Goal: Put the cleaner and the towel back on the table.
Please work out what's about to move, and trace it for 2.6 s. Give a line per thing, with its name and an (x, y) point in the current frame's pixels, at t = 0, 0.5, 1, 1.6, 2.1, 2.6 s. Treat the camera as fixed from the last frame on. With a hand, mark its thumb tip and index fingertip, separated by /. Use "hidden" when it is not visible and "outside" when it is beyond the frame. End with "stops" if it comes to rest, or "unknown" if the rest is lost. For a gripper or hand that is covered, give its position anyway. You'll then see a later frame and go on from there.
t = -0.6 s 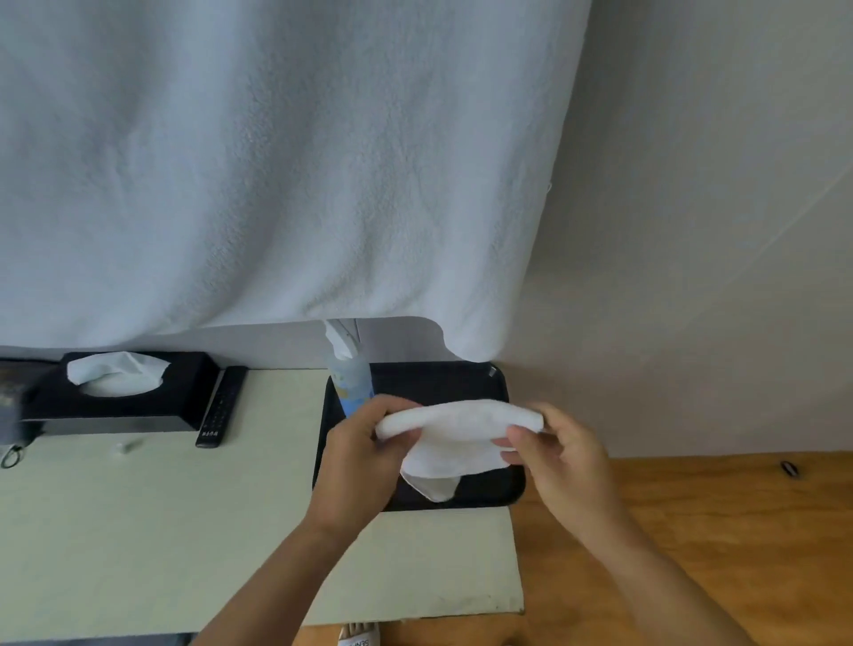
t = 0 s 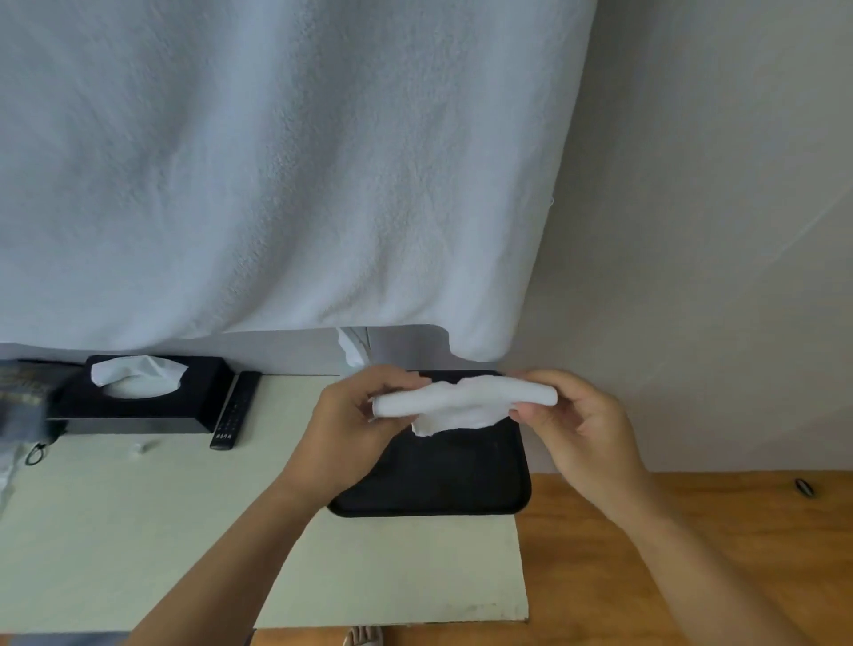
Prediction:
small white towel: (464, 401) (456, 501) (459, 497) (464, 499) (465, 416) (468, 414)
left hand: (414, 411)/(425, 385) (411, 508)/(413, 491) (432, 462)/(394, 459) (447, 478)/(442, 474) (443, 399)/(423, 388) (448, 398)/(432, 366)
right hand: (520, 407)/(511, 382) (507, 503)/(500, 494) (490, 462)/(505, 459) (487, 471)/(492, 475) (485, 388)/(488, 384) (480, 403)/(489, 374)

